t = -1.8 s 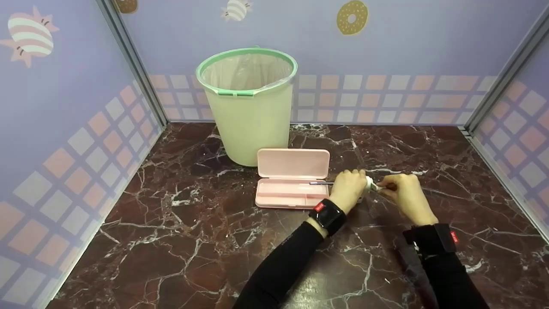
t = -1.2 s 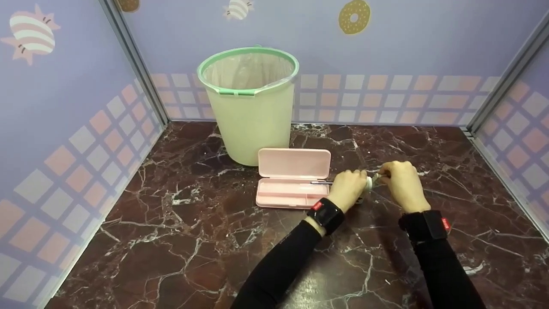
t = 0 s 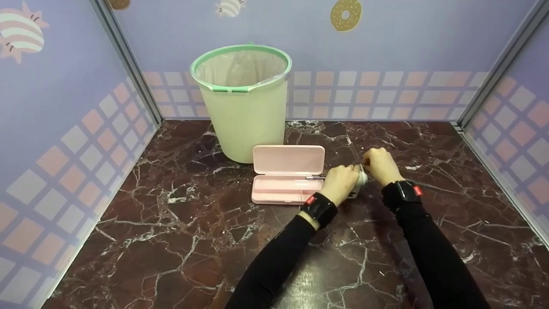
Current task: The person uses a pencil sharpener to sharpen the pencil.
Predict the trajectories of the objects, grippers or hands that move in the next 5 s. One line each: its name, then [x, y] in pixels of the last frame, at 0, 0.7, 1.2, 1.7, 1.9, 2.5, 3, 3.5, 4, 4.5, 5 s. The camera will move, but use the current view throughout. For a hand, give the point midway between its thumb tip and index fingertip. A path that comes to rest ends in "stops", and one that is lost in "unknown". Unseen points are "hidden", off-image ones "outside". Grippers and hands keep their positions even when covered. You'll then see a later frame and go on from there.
white pencil sharpener crank handle: [362, 170] [363, 175] [365, 178] [365, 183] [365, 186] [368, 183] [369, 176] [366, 169] [363, 172] [365, 176] hidden
right hand: [362, 163] [361, 173] [361, 181] [362, 190] [366, 194] [370, 187] [369, 171] [367, 160] [363, 163] [362, 173] unknown

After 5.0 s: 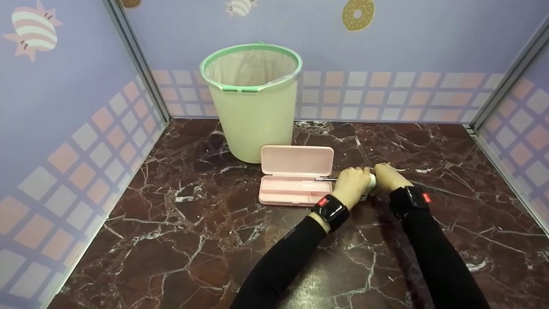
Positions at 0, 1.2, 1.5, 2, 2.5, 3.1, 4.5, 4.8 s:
white pencil sharpener crank handle: hidden [378, 186] [378, 184] [379, 181] [378, 174] [374, 171] [376, 183] [375, 187]

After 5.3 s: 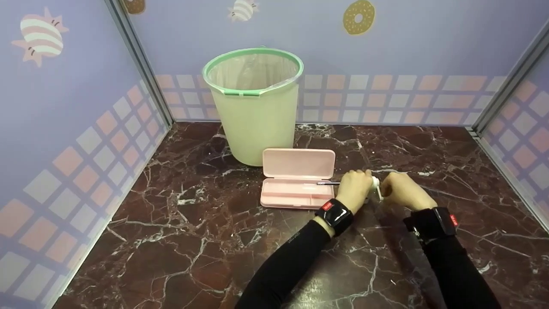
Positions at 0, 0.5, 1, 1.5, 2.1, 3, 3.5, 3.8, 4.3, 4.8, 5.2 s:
white pencil sharpener crank handle: [379, 190] [381, 186] [382, 181] [380, 177] [377, 172] [376, 172] [376, 172] [375, 173] [375, 179] stops
right hand: [384, 197] [382, 185] [381, 179] [382, 171] [379, 164] [376, 163] [376, 164] [375, 165] [372, 172] [372, 180] [371, 184]

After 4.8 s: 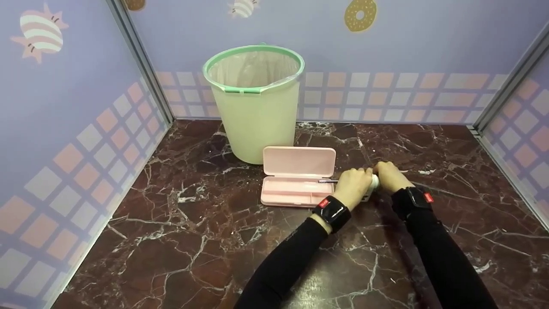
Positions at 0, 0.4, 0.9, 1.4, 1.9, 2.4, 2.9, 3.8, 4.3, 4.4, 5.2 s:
white pencil sharpener crank handle: [376, 179] [376, 180] [376, 182] [377, 187] [378, 189] [380, 189] [380, 187] [383, 182] [380, 175] [380, 175] [377, 171]
right hand: [373, 178] [372, 182] [371, 188] [375, 195] [379, 198] [384, 196] [384, 193] [382, 181] [382, 169] [381, 168] [378, 162]

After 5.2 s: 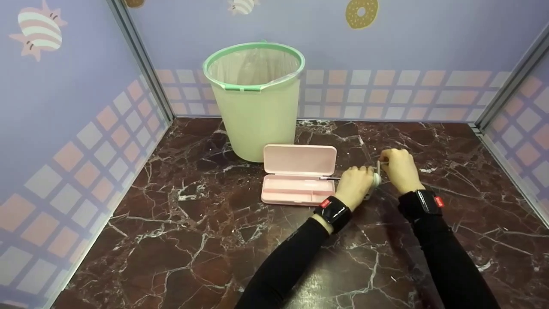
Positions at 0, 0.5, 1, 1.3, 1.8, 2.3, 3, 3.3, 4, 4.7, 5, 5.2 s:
white pencil sharpener crank handle: [378, 169] [377, 171] [379, 177] [379, 179] [379, 187] [381, 185] [382, 181] [382, 178] stops
right hand: [379, 161] [375, 164] [373, 181] [372, 186] [379, 196] [389, 189] [384, 180] [384, 177] [383, 170] stops

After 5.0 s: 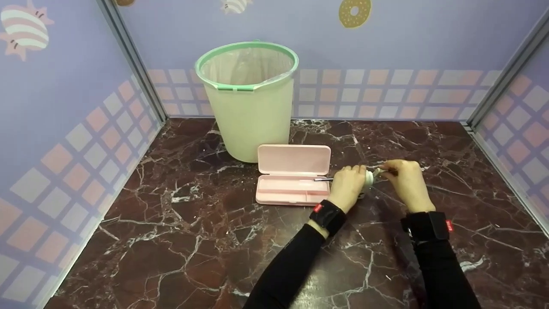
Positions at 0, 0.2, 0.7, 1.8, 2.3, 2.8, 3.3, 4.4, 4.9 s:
white pencil sharpener crank handle: [376, 173] [376, 173] [375, 170] [371, 170] [373, 177] [374, 187] [376, 182] [371, 170] [373, 178]
right hand: [378, 167] [377, 167] [376, 162] [369, 162] [370, 180] [376, 193] [378, 182] [372, 160] [373, 181]

